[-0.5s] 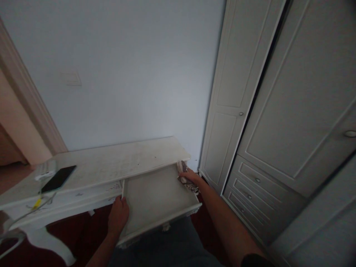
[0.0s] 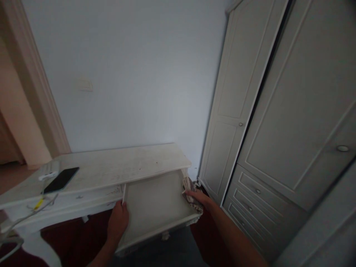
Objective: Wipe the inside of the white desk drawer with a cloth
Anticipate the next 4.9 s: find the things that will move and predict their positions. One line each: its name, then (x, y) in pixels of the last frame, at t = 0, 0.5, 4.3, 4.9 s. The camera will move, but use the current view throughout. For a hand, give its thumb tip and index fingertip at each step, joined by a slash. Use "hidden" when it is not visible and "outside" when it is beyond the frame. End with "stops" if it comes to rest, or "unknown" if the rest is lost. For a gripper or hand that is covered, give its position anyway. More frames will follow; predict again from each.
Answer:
grey-brown patterned cloth: (190, 194) (191, 198) (114, 244) (131, 229)
white desk drawer: (157, 208) (153, 210) (164, 199) (164, 199)
right hand: (186, 191)/(185, 192) (186, 193)/(188, 193) (112, 260)/(116, 247) (150, 226)/(143, 210)

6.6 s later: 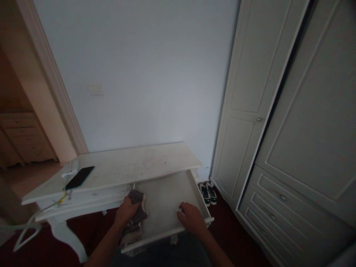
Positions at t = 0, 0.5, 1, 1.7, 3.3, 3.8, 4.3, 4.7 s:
grey-brown patterned cloth: (135, 211) (135, 206) (136, 220) (126, 238) (137, 236) (143, 225) (146, 224) (147, 222)
white desk drawer: (166, 207) (167, 207) (168, 207) (167, 206) (165, 202) (164, 199) (165, 198) (166, 196)
left hand: (138, 200)/(131, 199) (138, 192)/(134, 191) (133, 212)/(130, 204) (125, 243)/(127, 227) (138, 242)/(154, 219) (147, 224)/(155, 209) (159, 219)/(155, 213) (160, 216)/(155, 207)
right hand: (180, 213)/(179, 210) (179, 212)/(180, 211) (180, 211)/(180, 211) (180, 211)/(181, 212) (186, 226)/(192, 217) (185, 219)/(188, 209) stops

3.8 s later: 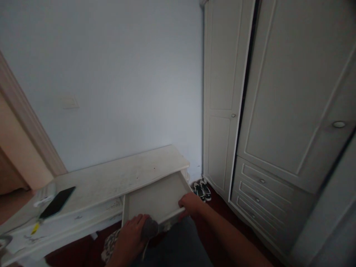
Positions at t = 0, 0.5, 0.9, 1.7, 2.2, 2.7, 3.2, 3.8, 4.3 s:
grey-brown patterned cloth: (136, 236) (139, 233) (140, 231) (146, 225) (159, 219) (171, 211) (163, 224) (181, 211) (166, 221)
left hand: (141, 233)/(148, 216) (152, 225)/(148, 220) (153, 221)/(147, 214) (161, 218)/(155, 212) (173, 213)/(165, 211) (179, 209)/(175, 205) (148, 234)/(148, 224) (152, 233)/(153, 224) (153, 232)/(152, 222)
right hand: (179, 219)/(181, 208) (180, 219)/(181, 210) (179, 219)/(182, 209) (179, 219)/(182, 209) (178, 219)/(180, 208) (177, 213)/(173, 185) (164, 235)/(160, 209) (185, 218)/(182, 202) (161, 234)/(158, 213)

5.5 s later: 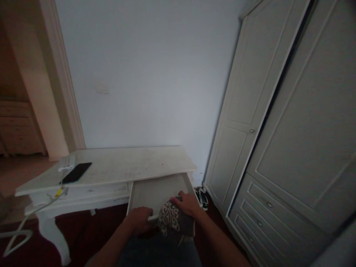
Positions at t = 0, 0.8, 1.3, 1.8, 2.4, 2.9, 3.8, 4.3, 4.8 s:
grey-brown patterned cloth: (175, 220) (165, 214) (159, 213) (158, 214) (158, 215) (199, 206) (156, 226) (148, 236) (149, 240)
left hand: (155, 224)/(152, 217) (154, 207)/(158, 197) (153, 204)/(150, 199) (145, 204)/(144, 198) (143, 219)/(147, 212) (146, 216)/(149, 215) (144, 206)/(146, 216) (145, 212)/(145, 217) (146, 212)/(145, 218)
right hand: (171, 199)/(179, 197) (166, 219)/(173, 203) (166, 222)/(174, 211) unknown

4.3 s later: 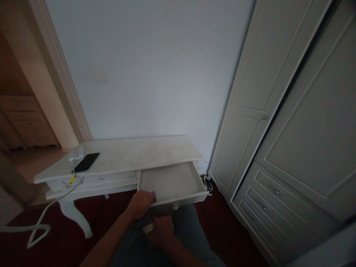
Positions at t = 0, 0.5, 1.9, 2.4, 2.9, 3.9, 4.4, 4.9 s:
grey-brown patterned cloth: (157, 217) (158, 220) (222, 200) (197, 206) (185, 208) (197, 188) (200, 190) (185, 200)
white desk drawer: (171, 185) (171, 185) (171, 185) (171, 186) (171, 186) (168, 179) stops
left hand: (153, 197)/(154, 201) (154, 197)/(154, 202) (160, 206)/(154, 203) (159, 207)/(152, 206) (160, 207)/(152, 205) (157, 193)/(153, 191) (159, 194)/(156, 192) (160, 186)/(154, 194)
right hand: (147, 229)/(150, 220) (152, 231)/(155, 225) (210, 195)/(211, 197) (191, 201)/(191, 203) (178, 208)/(181, 208) (189, 187)/(190, 190) (195, 186)/(196, 191) (183, 192)/(184, 195)

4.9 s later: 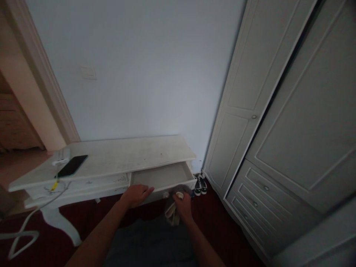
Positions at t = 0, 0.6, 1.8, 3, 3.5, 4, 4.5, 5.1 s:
grey-brown patterned cloth: (178, 202) (157, 193) (155, 198) (160, 200) (224, 182) (171, 191) (182, 191) (189, 193)
left hand: (153, 188)/(146, 197) (148, 184)/(149, 183) (149, 180)/(151, 185) (152, 184)/(149, 193) (154, 186)/(149, 194) stops
right hand: (177, 193)/(177, 196) (138, 208)/(142, 200) (134, 213)/(139, 204) (157, 209)/(158, 203) (211, 181)/(213, 183) (159, 200)/(162, 199) (171, 194)/(172, 193) (179, 201)/(179, 198)

